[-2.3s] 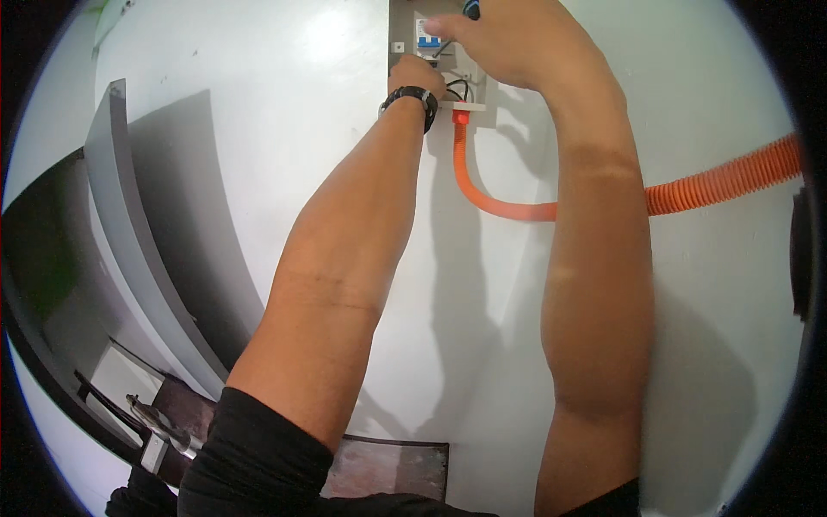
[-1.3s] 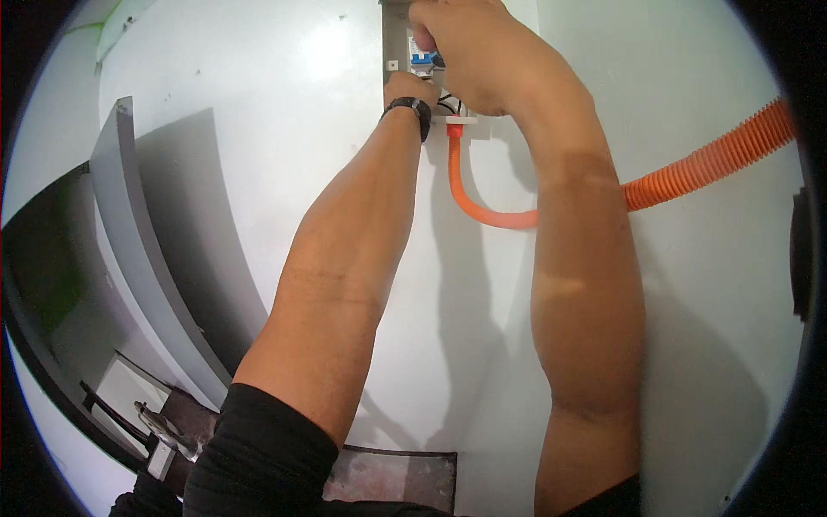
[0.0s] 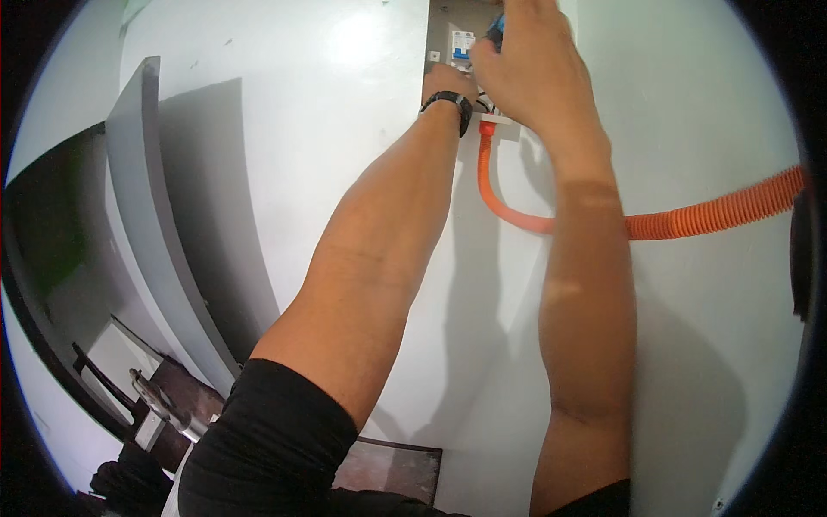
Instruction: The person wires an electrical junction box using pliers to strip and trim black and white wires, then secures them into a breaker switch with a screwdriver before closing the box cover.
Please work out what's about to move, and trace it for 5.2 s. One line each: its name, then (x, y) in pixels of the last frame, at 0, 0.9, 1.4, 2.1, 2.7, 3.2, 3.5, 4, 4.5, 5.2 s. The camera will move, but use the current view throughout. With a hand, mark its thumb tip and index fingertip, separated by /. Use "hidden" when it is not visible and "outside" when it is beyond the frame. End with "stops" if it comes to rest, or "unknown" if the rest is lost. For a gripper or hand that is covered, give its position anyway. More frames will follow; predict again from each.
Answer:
blue and black screwdriver: (495, 35) (493, 43) (485, 58) (482, 50) (493, 62) (489, 63) (495, 56) (507, 52) (507, 54) (508, 60)
pair of black wires: (483, 101) (505, 99) (506, 101) (500, 101) (506, 105) hidden hidden hidden hidden hidden
left hand: (471, 79)/(457, 79) (482, 85)/(466, 83) (488, 83)/(474, 83) (480, 84)/(478, 75) (487, 82)/(483, 81) (493, 83)/(488, 84) (490, 79)/(485, 79) stops
right hand: (496, 32)/(521, 23) (474, 33)/(501, 8) (483, 46)/(511, 27) (502, 53)/(507, 37) (515, 60)/(513, 44) (510, 58)/(502, 45) (514, 54)/(516, 37) (530, 49)/(514, 38) (517, 51)/(528, 33) (518, 59)/(531, 46)

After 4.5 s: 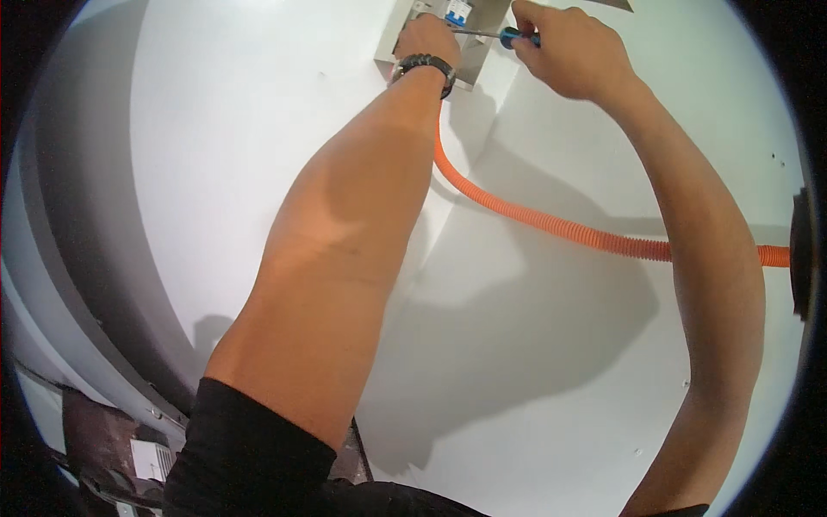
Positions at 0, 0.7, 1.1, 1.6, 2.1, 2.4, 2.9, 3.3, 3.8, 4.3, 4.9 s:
blue and black screwdriver: (509, 37) (509, 44) (503, 49) (524, 51) (543, 112) (539, 105) (521, 112) (565, 101) (518, 104) (507, 33) (525, 30)
pair of black wires: hidden hidden hidden (443, 66) (414, 57) (402, 53) (426, 64) (444, 69) (436, 70) (429, 70) (427, 68)
left hand: (442, 40)/(431, 37) (434, 42)/(424, 36) (433, 41)/(421, 37) (432, 44)/(420, 41) (410, 34)/(386, 32) (397, 27)/(369, 27) (420, 46)/(404, 30) (442, 48)/(432, 51) (427, 60)/(422, 63) (406, 55)/(396, 48) (407, 50)/(401, 47)
right hand: (527, 42)/(537, 28) (527, 50)/(534, 40) (514, 54)/(517, 34) (534, 61)/(543, 52) (548, 125)/(547, 127) (543, 118)/(538, 120) (525, 127)/(535, 122) (563, 121)/(575, 120) (532, 118)/(549, 111) (529, 50)/(559, 34) (548, 19)/(589, 15)

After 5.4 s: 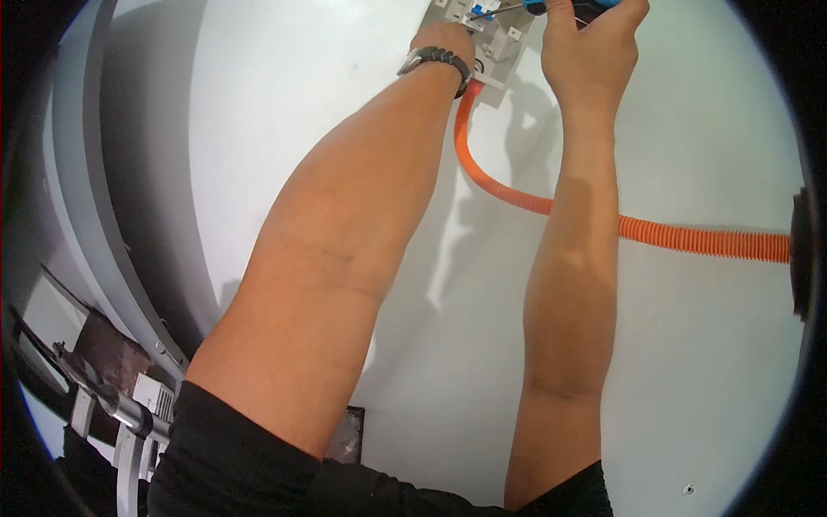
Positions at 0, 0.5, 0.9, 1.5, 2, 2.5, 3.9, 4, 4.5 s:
pair of black wires: (479, 65) (474, 62) (468, 60) (459, 59) (467, 56) (468, 55) (472, 61) stops
left hand: (458, 44)/(452, 43) (453, 43)/(446, 43) (449, 47)/(441, 46) (441, 45)/(433, 39) (449, 44)/(439, 39) (443, 47)/(436, 42) (452, 48)/(444, 48) stops
right hand: outside outside (538, 17)/outside (545, 9)/outside (572, 18)/outside (583, 22)/outside (556, 11)/outside (548, 8)/outside (546, 15)/outside

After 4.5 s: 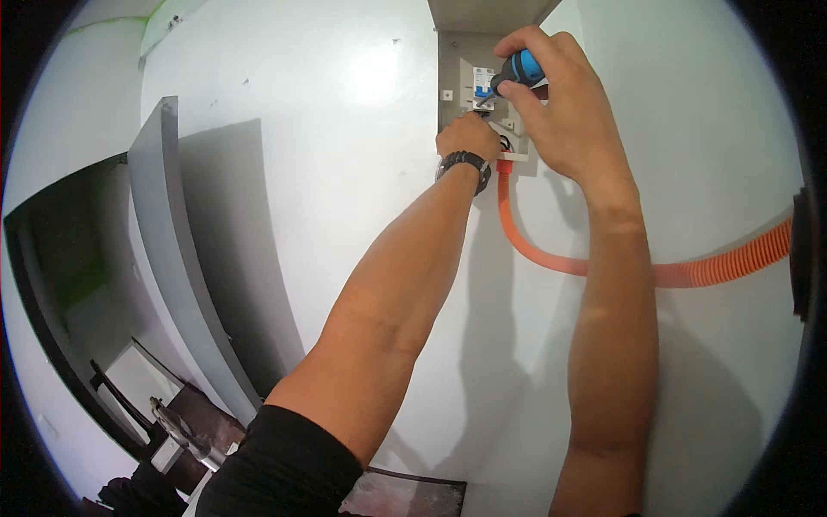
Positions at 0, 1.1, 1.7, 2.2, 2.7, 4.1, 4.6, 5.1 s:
left hand: (483, 133)/(476, 132) (499, 132)/(501, 137) (503, 125)/(509, 129) (507, 123)/(511, 125) (510, 123)/(514, 126) (509, 122)/(514, 124) (513, 121)/(517, 122) (511, 133)/(505, 130)
right hand: (514, 84)/(506, 58) (492, 56)/(518, 42) (503, 94)/(524, 57) (523, 77)/(511, 63) (523, 79)/(521, 61) (508, 77)/(509, 74) (511, 74)/(496, 68) (521, 76)/(504, 71)

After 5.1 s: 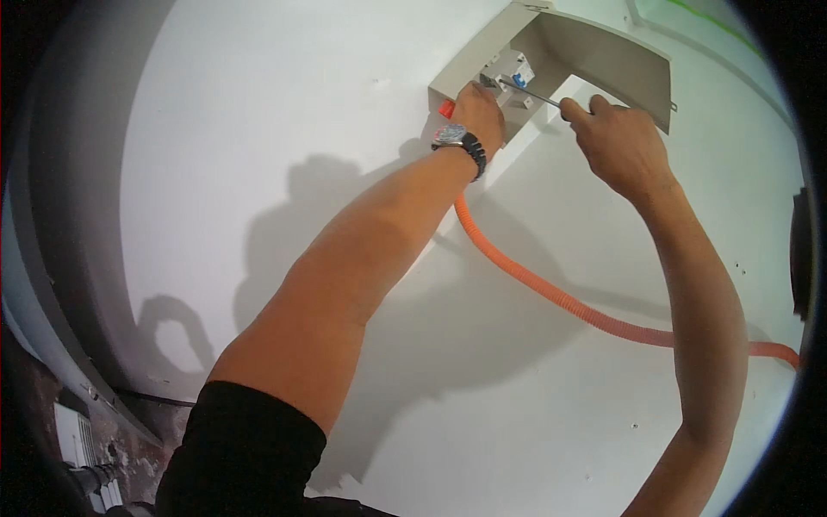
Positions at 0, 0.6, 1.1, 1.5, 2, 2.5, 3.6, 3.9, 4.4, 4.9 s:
blue and black screwdriver: (562, 106) (572, 118) (568, 108) (561, 102) (568, 112) (565, 106) (572, 421) (545, 413) stops
left hand: (491, 114)/(482, 104) (493, 117)/(484, 107) (492, 117)/(483, 106) (483, 116)/(471, 106) (484, 123)/(474, 112) (487, 118)/(475, 110) (498, 89)/(520, 70) (475, 81)/(517, 63) (468, 75)/(522, 54) (465, 78)/(505, 52)
right hand: (587, 127)/(577, 110) (585, 132)/(584, 117) (580, 115)/(578, 99) (575, 113)/(576, 90) (584, 130)/(582, 109) (577, 115)/(578, 97) (576, 422)/(588, 410) (535, 424)/(556, 408) (534, 420)/(563, 406) (536, 422)/(564, 409)

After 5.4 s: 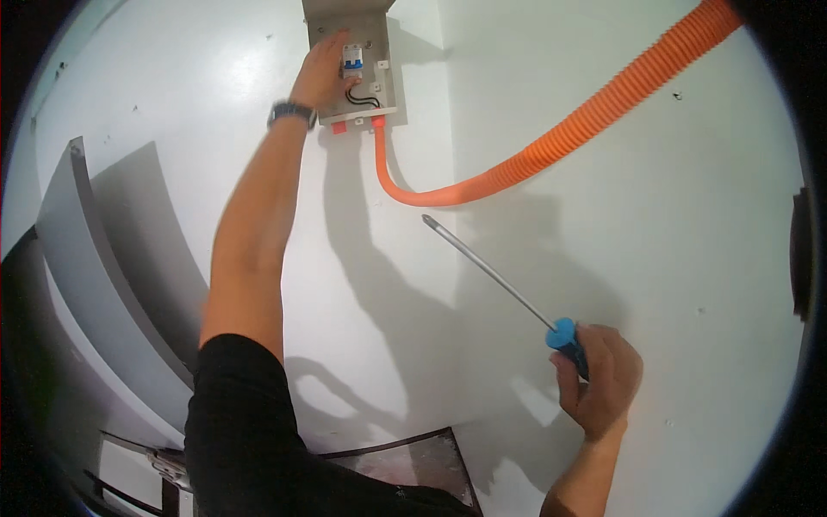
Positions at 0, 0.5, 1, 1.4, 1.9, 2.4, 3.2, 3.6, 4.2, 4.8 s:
blue and black screwdriver: (560, 332) (560, 325) (555, 331) (576, 365) (569, 362) (567, 350) (565, 356) (491, 476) outside outside
left hand: (354, 76)/(343, 36) (357, 164)/(351, 135) (344, 146)/(346, 114) (356, 150)/(351, 116) (355, 91)/(349, 54) (362, 80)/(355, 60) (353, 95)/(362, 71) (352, 99)/(347, 79) (357, 91)/(355, 68) (367, 128)/(368, 119)
right hand: (550, 353)/(576, 325) (555, 346)/(575, 323) (552, 347)/(574, 324) (576, 377)/(596, 347) (564, 382)/(585, 353) (566, 370)/(586, 343) (556, 386)/(575, 361) (489, 499)/(513, 475) (512, 227)/(549, 222) outside

